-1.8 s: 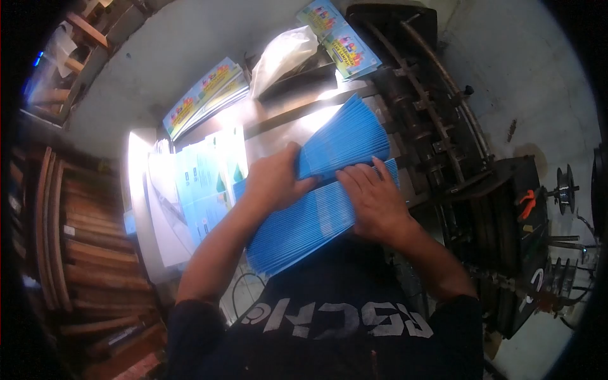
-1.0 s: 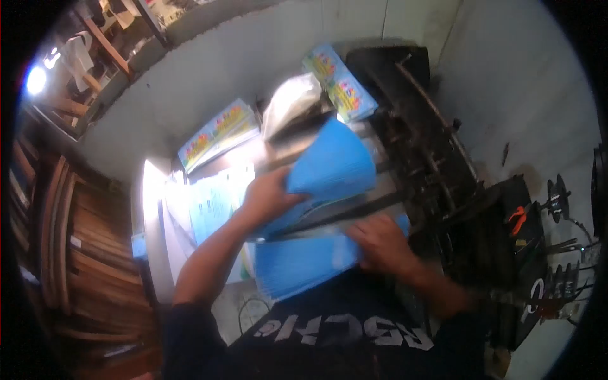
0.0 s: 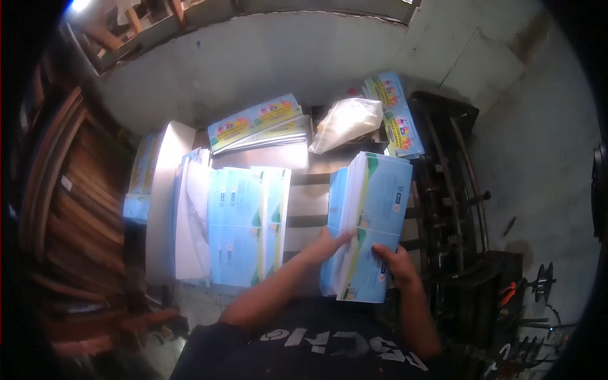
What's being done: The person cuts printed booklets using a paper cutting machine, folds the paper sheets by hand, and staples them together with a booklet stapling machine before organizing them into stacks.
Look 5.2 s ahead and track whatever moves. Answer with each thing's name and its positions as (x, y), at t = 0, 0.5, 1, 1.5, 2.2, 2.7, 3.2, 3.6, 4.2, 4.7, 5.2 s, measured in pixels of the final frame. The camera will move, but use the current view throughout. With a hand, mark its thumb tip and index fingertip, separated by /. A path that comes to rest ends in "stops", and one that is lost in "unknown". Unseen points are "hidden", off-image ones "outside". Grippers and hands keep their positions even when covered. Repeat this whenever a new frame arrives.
thick stack of blue folded booklets: (372, 228) (362, 226) (368, 248) (356, 273) (348, 268) (347, 276) (348, 275) (348, 264) (296, 294) (182, 351) (205, 373)
left hand: (352, 223)/(351, 225) (358, 236)/(343, 205) (358, 283)/(352, 224) (329, 271)/(317, 242) (268, 256)/(284, 239) (278, 324)/(281, 251) (298, 300)/(300, 253) (296, 298)/(295, 268) (269, 330)/(242, 301) outside/(190, 379) (229, 375)/(244, 374)
right hand: (377, 243)/(375, 239) (357, 256)/(355, 253) (380, 261)/(388, 227) (420, 233)/(395, 242) (435, 262)/(411, 246) (411, 314)/(397, 265) (405, 311)/(400, 261) (400, 289)/(398, 266) (299, 293)/(293, 265) (173, 331)/(163, 322) (173, 362)/(182, 366)

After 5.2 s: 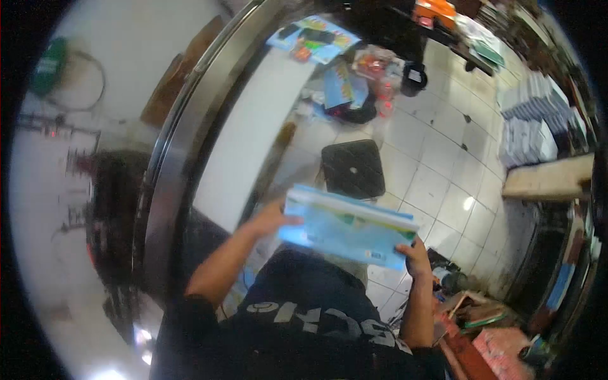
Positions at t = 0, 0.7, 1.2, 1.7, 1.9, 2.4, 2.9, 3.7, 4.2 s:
thick stack of blue folded booklets: (349, 228) (236, 144) (213, 185) (205, 193) (196, 199) (196, 199) (196, 199) hidden hidden
stack of light blue folded booklets: (240, 324) (240, 324) (240, 324) (240, 324) (240, 324) (240, 324) (240, 324) (206, 373) (180, 368)
left hand: (303, 224)/(303, 207) (208, 157)/(215, 157) (255, 217)/(258, 216) (239, 212)/(246, 210) (238, 249)/(251, 235) (256, 337)/(257, 334) outside outside outside
right hand: (397, 249)/(399, 231) (268, 133)/(276, 133) (189, 168)/(194, 169) (179, 176)/(171, 171) (178, 164)/(175, 150) (163, 357)/(162, 364) outside/(189, 379) outside outside

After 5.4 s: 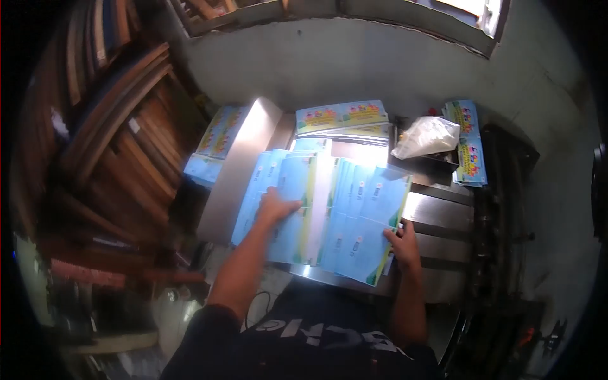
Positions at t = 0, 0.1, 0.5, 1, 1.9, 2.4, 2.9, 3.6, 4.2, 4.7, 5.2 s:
stack of light blue folded booklets: (366, 223) (364, 223) (366, 221) (370, 221) (372, 231) (374, 231) (381, 231) (376, 229) (376, 240) (404, 226) (369, 233)
light blue folded booklet: hidden hidden hidden hidden hidden hidden (308, 202) (317, 151) (406, 241) (420, 217) (388, 236)
left hand: (300, 204)/(272, 191) (300, 204)/(269, 192) (302, 205)/(272, 192) (303, 191)/(292, 193) (304, 204)/(278, 200) (297, 190)/(290, 191) (356, 211)/(343, 201) (294, 156)/(287, 158) (395, 220)/(385, 227) (402, 190)/(386, 204) (375, 215)/(366, 212)
right hand: (387, 231)/(395, 221) (386, 232)/(395, 220) (386, 229)/(393, 219) (386, 230)/(393, 220) (390, 236)/(401, 219) (391, 235)/(401, 219) (410, 224)/(403, 215) (392, 235)/(403, 217) (413, 222)/(399, 220) stops

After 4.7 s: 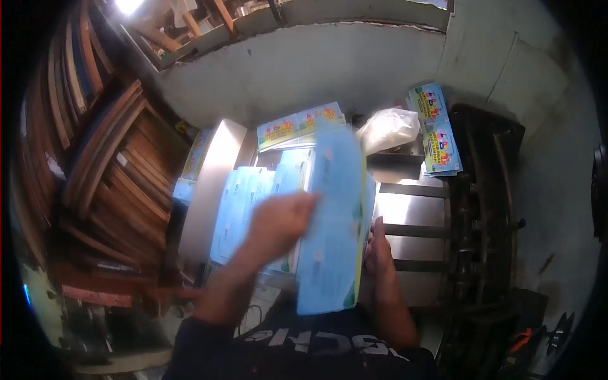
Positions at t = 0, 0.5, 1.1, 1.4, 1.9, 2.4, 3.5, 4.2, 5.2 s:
stack of light blue folded booklets: (367, 228) (331, 238) (340, 238) (345, 240) (339, 239) (345, 242) (347, 238) (346, 233) (315, 232)
light blue folded booklet: (334, 223) (333, 242) (343, 240) (349, 242) (345, 239) (349, 243) hidden hidden hidden
light blue folded booklet: (293, 176) (293, 176) (293, 176) (293, 176) (257, 217) (254, 215) (342, 244) hidden hidden
left hand: (314, 196)/(309, 211) (318, 222)/(314, 219) (308, 229)/(306, 214) (312, 233)/(311, 221) (283, 211)/(261, 203) (262, 210)/(262, 213) (273, 216)/(265, 218) (290, 222)/(274, 216) (315, 224)/(303, 209)
right hand: (374, 220)/(359, 220) (373, 221)/(360, 219) (357, 235)/(360, 224) (359, 233)/(363, 222) (358, 238)/(361, 224) (361, 232)/(360, 223) (360, 236)/(362, 221) (361, 234)/(365, 218) (327, 227)/(336, 208)

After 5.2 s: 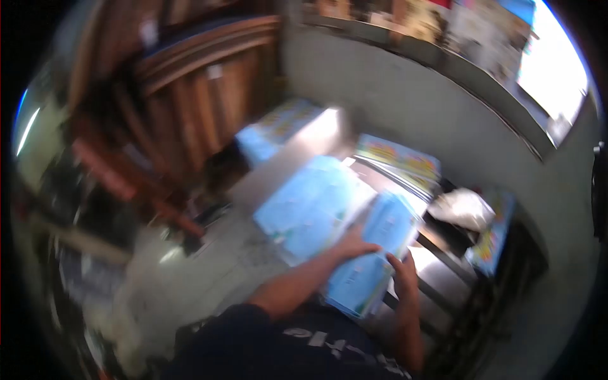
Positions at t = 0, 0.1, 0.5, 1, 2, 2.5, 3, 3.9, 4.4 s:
stack of light blue folded booklets: (373, 255) (377, 249) (405, 263) (412, 278) (420, 268) (416, 281) (419, 280) (424, 272) (406, 286)
left hand: (378, 249)/(371, 229) (376, 252)/(373, 228) (378, 276)/(384, 233) (381, 294)/(398, 232) (381, 296)/(404, 239) (383, 294)/(403, 249) (379, 296)/(402, 251) (383, 288)/(402, 252) (387, 287)/(400, 251)
right hand: (390, 257)/(401, 246) (396, 258)/(420, 248) (408, 292)/(427, 265) (413, 302)/(416, 288) (436, 263)/(440, 265) (420, 246)/(427, 261) (423, 265)/(429, 269) (581, 200)/(587, 185) (420, 277)/(444, 223)

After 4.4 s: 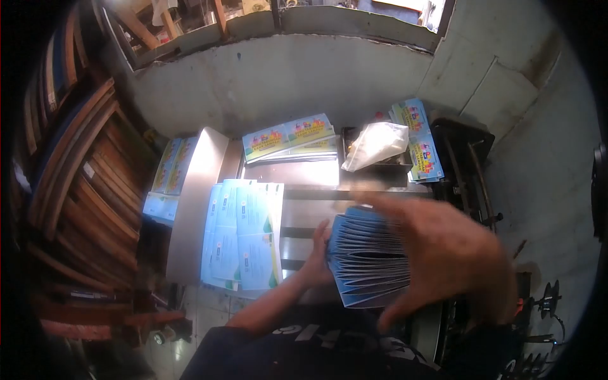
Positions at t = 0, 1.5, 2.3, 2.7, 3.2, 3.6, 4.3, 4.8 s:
stack of light blue folded booklets: (371, 256) (361, 254) (362, 254) (350, 256) (335, 259) (329, 262) (328, 264) (334, 277)
light blue folded booklet: hidden hidden (363, 256) (431, 190) (395, 230) stops
left hand: (354, 269)/(340, 231) (304, 268)/(303, 241) (318, 278)/(309, 232) (300, 268)/(294, 252) (281, 269)/(274, 255) (283, 277)/(274, 248) (288, 277)/(271, 247) (239, 232)/(214, 226)
right hand: (371, 272)/(360, 205) (409, 274)/(416, 236) (402, 253)/(399, 250) (463, 210)/(463, 206) (382, 289)/(389, 226) (375, 285)/(398, 242) (375, 276)/(388, 246) (375, 266)/(378, 253)

